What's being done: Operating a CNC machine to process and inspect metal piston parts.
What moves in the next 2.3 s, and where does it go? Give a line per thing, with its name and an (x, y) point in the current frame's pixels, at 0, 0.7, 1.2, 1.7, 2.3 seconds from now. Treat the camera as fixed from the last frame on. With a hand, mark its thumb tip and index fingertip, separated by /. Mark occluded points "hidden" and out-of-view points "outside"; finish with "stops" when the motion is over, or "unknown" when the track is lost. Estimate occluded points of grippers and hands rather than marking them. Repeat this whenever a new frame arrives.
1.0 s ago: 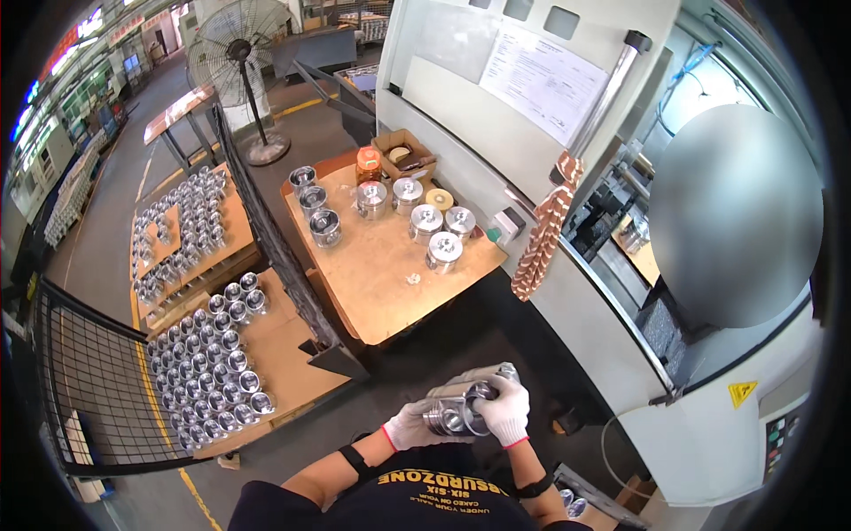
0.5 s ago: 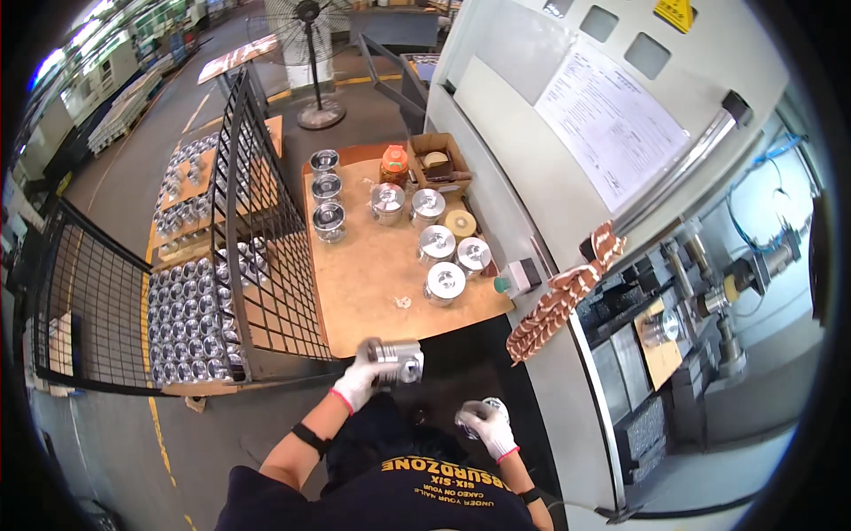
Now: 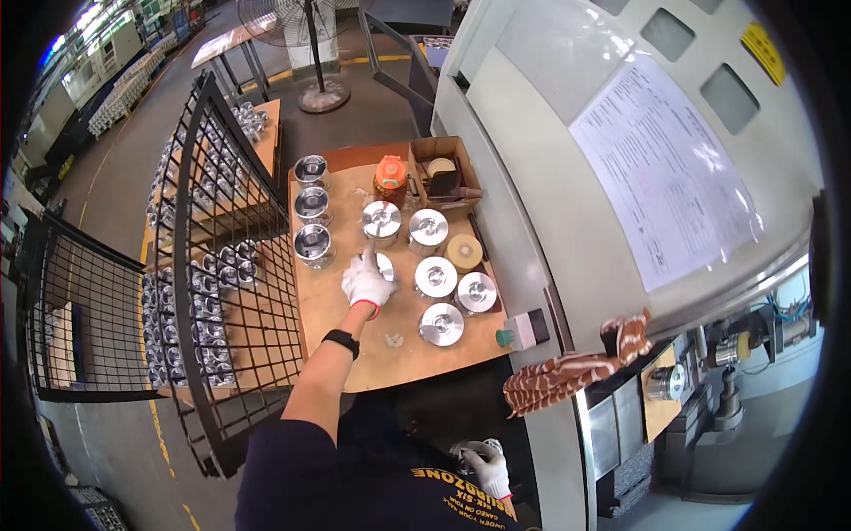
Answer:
shiny machined metal piston: (476, 457) (397, 379) (391, 395) (389, 368) (381, 337)
left hand: (396, 285)/(370, 242) (359, 362)/(374, 363) (350, 385)/(370, 372) (387, 397)/(380, 372) (360, 378)/(349, 362)
right hand: (466, 452)/(463, 448) (423, 333)/(408, 342) (399, 356)/(381, 359) (391, 350)/(386, 348) (383, 320)/(370, 287)

